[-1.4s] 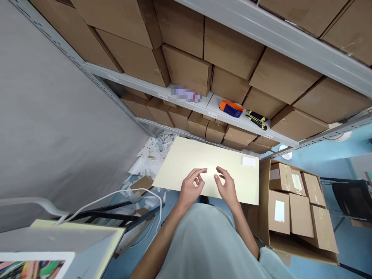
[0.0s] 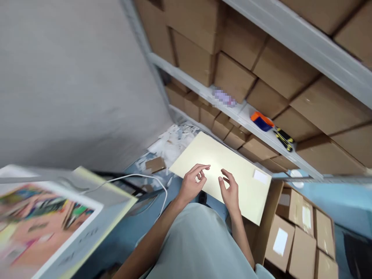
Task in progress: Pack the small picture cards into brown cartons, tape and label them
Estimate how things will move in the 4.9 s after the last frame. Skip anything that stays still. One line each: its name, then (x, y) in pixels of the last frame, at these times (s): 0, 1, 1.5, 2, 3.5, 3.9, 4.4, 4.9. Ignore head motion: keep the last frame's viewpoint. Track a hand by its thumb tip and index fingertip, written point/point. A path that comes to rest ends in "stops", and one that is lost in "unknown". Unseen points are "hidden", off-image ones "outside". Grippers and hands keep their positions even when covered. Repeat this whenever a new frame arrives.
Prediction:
pink picture card: hidden outside outside outside (237, 172) (234, 162) (228, 160) (231, 166)
left hand: (202, 175)/(211, 167) outside outside outside (233, 173)/(227, 170) (228, 162)/(224, 160) (222, 163)/(222, 151) (226, 165)/(224, 162)
right hand: (220, 177)/(220, 170) (79, 228)/(81, 215) (19, 261)/(17, 239) outside/(7, 252) (247, 179)/(240, 174) (242, 167)/(241, 164) (232, 164)/(228, 160) (238, 170)/(234, 165)

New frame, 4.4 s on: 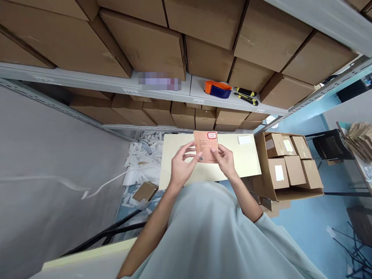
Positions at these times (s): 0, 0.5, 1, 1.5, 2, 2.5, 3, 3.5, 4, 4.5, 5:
pink picture card: (206, 146) (213, 150) (220, 144) (221, 153) (217, 140) (216, 149) (214, 151) (213, 150) (213, 156) (214, 151) (208, 148)
left hand: (202, 153)/(195, 142) (206, 154)/(204, 151) (224, 161)/(222, 155) (214, 155)/(210, 154) (216, 154)/(213, 149) (205, 150)/(202, 148) (200, 152)/(202, 150) (200, 154)/(196, 152) (202, 153)/(200, 156) (204, 154)/(202, 153) (205, 153)/(191, 138)
right hand: (211, 149)/(207, 146) (220, 151)/(215, 147) (220, 152)/(215, 150) (227, 151)/(219, 150) (216, 155)/(213, 147) (223, 150)/(216, 147) (224, 151)/(217, 150) (222, 153)/(222, 144) (222, 150)/(221, 155) (219, 149)/(219, 145) (215, 149)/(213, 148)

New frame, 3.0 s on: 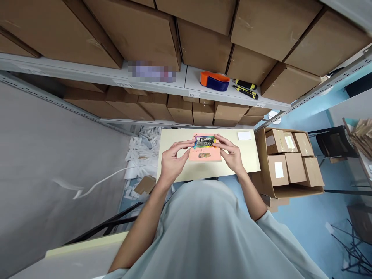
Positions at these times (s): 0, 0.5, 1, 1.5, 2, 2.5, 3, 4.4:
pink picture card: (205, 148) (204, 147) (204, 153) (207, 147) (200, 144) (205, 139) (206, 148) (168, 143)
left hand: (192, 148)/(194, 146) (193, 151)/(188, 148) (194, 150)/(194, 152) (196, 150)/(195, 149) (198, 150)/(183, 133) (195, 147)/(194, 143) (190, 146)/(192, 146) (164, 149)/(164, 145)
right hand: (217, 147)/(211, 146) (216, 150)/(217, 140) (215, 147)/(215, 152) (213, 146)/(214, 141) (209, 145)/(207, 144) (211, 146)/(214, 141) (214, 146)/(213, 143) (175, 146)/(175, 146)

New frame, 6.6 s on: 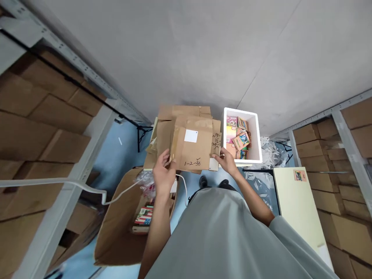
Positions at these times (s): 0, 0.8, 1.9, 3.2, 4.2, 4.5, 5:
small brown carton with white label: (196, 143) (334, 189) (334, 212) (321, 216) (316, 212) (317, 212) (322, 212)
left hand: (175, 159)/(170, 150) (307, 175)/(299, 167) (322, 202)/(320, 205) (309, 212)/(311, 204) (307, 201)/(305, 199) (309, 201)/(308, 200) (370, 222)/(370, 223)
right hand: (212, 154)/(217, 156) (317, 209)/(312, 206) (327, 226)/(321, 225) (311, 222)/(312, 220) (315, 224)/(313, 221) (315, 223)/(313, 221) outside

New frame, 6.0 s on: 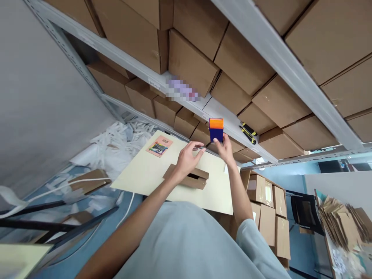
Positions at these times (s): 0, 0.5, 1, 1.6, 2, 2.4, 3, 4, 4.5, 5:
small brown carton with white label: (192, 178) (192, 178) (192, 178) (192, 178) (192, 178) (184, 172) (187, 175) (198, 181) stops
orange and blue tape dispenser: (216, 129) (196, 161) (187, 173) (185, 184) (189, 189) (202, 177) (200, 178) (223, 193) (227, 196) (228, 164)
left hand: (203, 149)/(204, 147) (184, 173)/(182, 172) (158, 171)/(163, 156) (170, 170)/(171, 172) (161, 175)/(160, 177) (172, 169)/(169, 172) (175, 172)/(173, 173) (188, 173)/(187, 175) stops
right hand: (215, 137)/(216, 134) (188, 173)/(191, 166) (179, 186)/(184, 179) (181, 193)/(187, 187) (188, 191)/(196, 192) (199, 176)/(208, 180) (198, 177)/(203, 180) (222, 193)/(226, 196) (226, 198)/(230, 200) unknown

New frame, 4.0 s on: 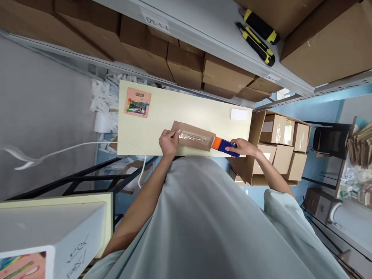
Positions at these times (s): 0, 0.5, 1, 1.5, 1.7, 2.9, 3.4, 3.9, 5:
small brown carton with white label: (194, 137) (198, 137) (197, 135) (190, 138) (190, 138) (196, 136) (195, 134) (193, 133) (193, 124)
orange and blue tape dispenser: (226, 146) (232, 147) (225, 113) (207, 23) outside outside stops
left hand: (178, 130)/(179, 131) (182, 131)/(182, 132) (181, 132)/(179, 130) (205, 65)/(209, 34) (191, 44)/(192, 5) (190, 133)/(185, 134) (178, 138)/(178, 133) (173, 140)/(176, 134) (180, 127)/(180, 119)
right hand: (223, 148)/(229, 150) (231, 150)/(236, 151) unknown

